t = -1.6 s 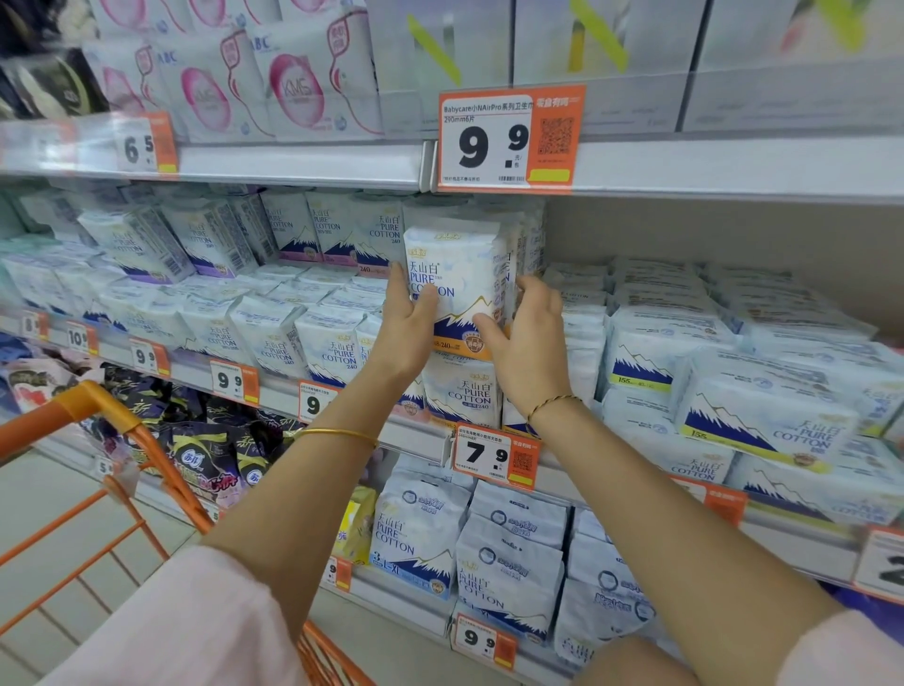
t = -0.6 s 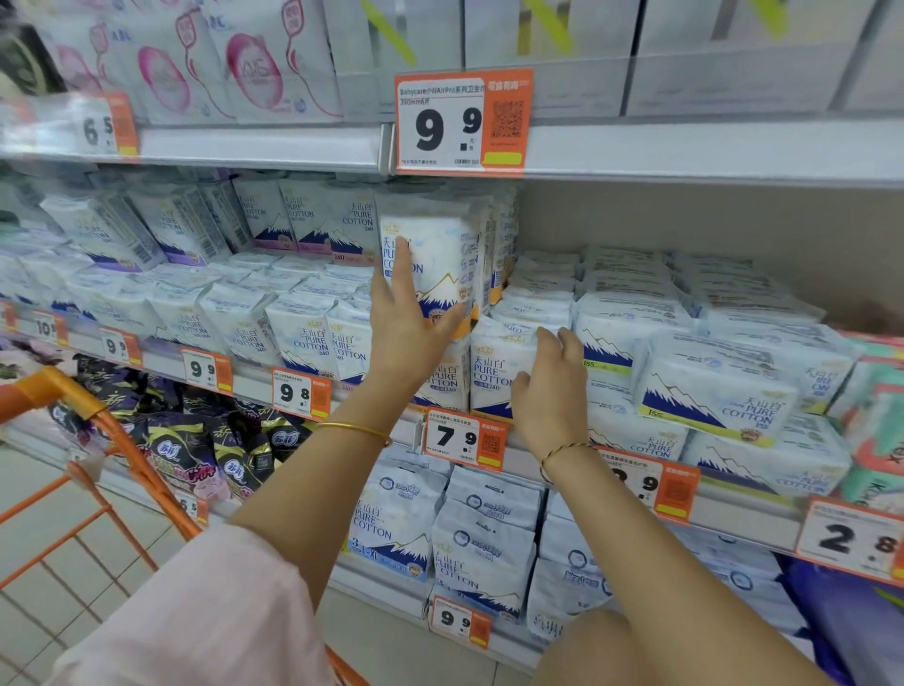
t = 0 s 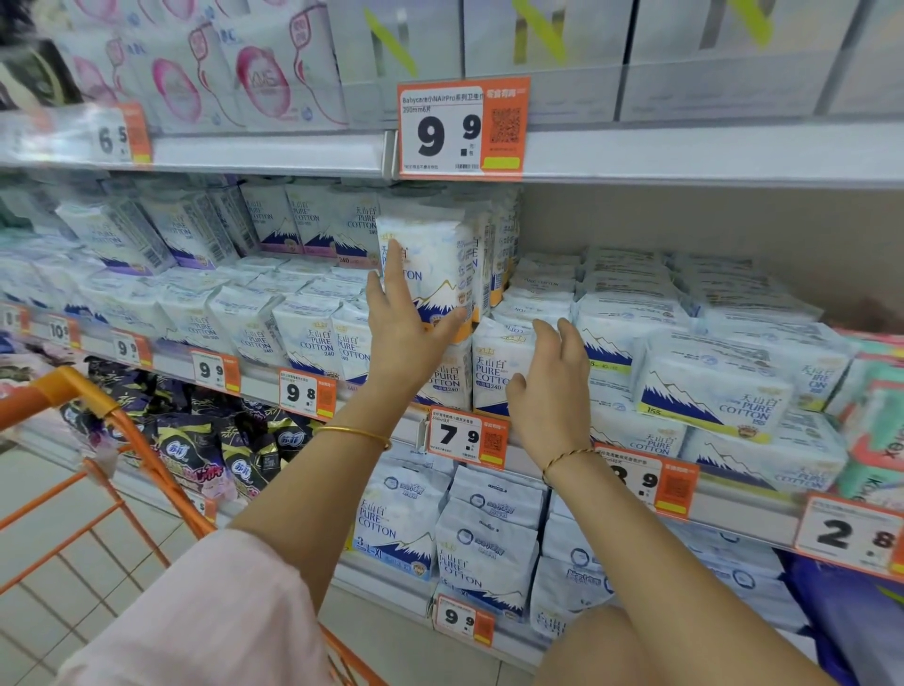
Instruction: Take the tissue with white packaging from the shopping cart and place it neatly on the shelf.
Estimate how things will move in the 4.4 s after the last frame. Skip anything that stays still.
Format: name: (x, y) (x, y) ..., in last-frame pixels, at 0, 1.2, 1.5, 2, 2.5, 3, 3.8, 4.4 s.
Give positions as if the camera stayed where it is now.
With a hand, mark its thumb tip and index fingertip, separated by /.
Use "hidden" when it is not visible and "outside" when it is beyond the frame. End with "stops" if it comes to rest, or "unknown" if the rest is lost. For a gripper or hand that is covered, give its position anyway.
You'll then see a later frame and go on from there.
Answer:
white Pure Cotton tissue pack with blue mountain and orange band: (427, 267) (401, 286) (401, 286) (401, 286) (401, 286) (401, 286) (401, 286) hidden
left hand: (467, 304)/(391, 239) (700, 353)/(672, 319) (676, 305)/(660, 303) (674, 301)/(656, 298) (661, 281)/(643, 272) outside outside outside
right hand: (523, 370)/(537, 315) (715, 395)/(726, 332) (709, 324)/(736, 316) (711, 304)/(730, 304) (704, 279)/(709, 274) outside outside outside

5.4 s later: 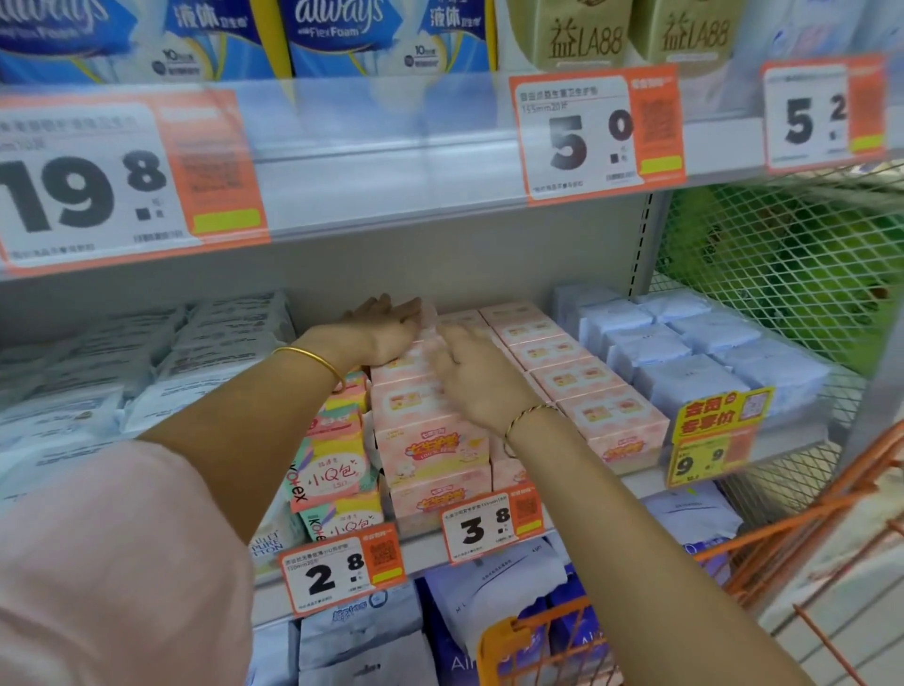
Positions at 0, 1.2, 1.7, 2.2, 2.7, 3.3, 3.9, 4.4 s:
left hand: (419, 313)/(417, 297) (561, 384)/(530, 345) (553, 367)/(523, 342) (549, 369)/(521, 343) (565, 381)/(542, 350) (584, 393)/(574, 360) (659, 388)/(654, 354) (695, 381)/(696, 383)
right hand: (432, 343)/(436, 339) (573, 349)/(565, 355) (546, 327)/(547, 344) (526, 326)/(523, 327) (586, 385)/(580, 376) (638, 397)/(604, 367) (768, 381)/(745, 339) (750, 374)/(730, 360)

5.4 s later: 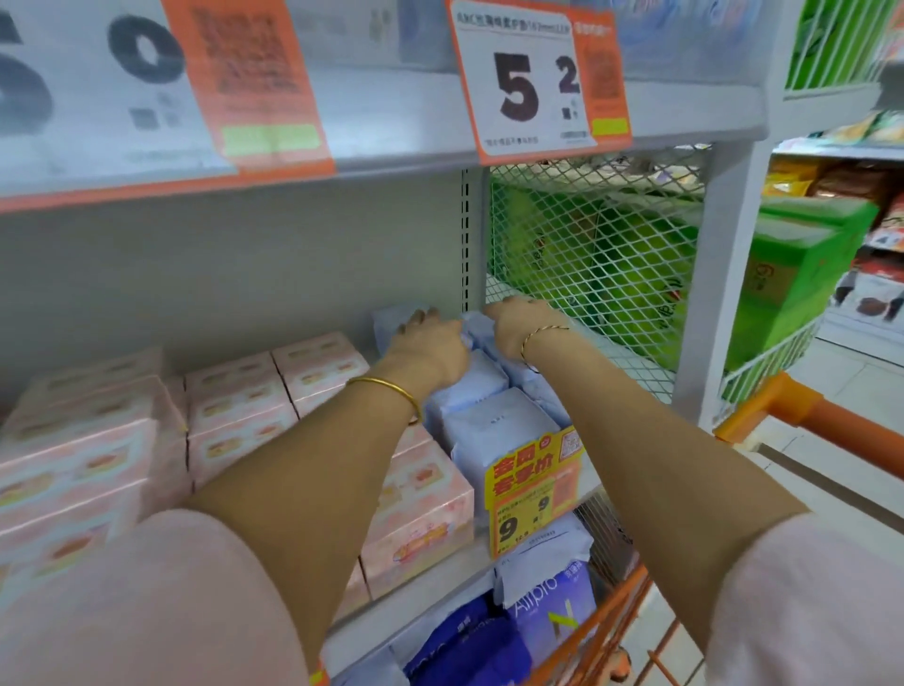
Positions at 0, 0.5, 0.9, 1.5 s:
left hand: (454, 336)/(453, 318) (444, 339)/(441, 337) (425, 327)/(423, 320) (459, 342)/(451, 324)
right hand: (504, 332)/(490, 310) (488, 332)/(477, 321) (459, 337)/(444, 331) (502, 341)/(502, 330)

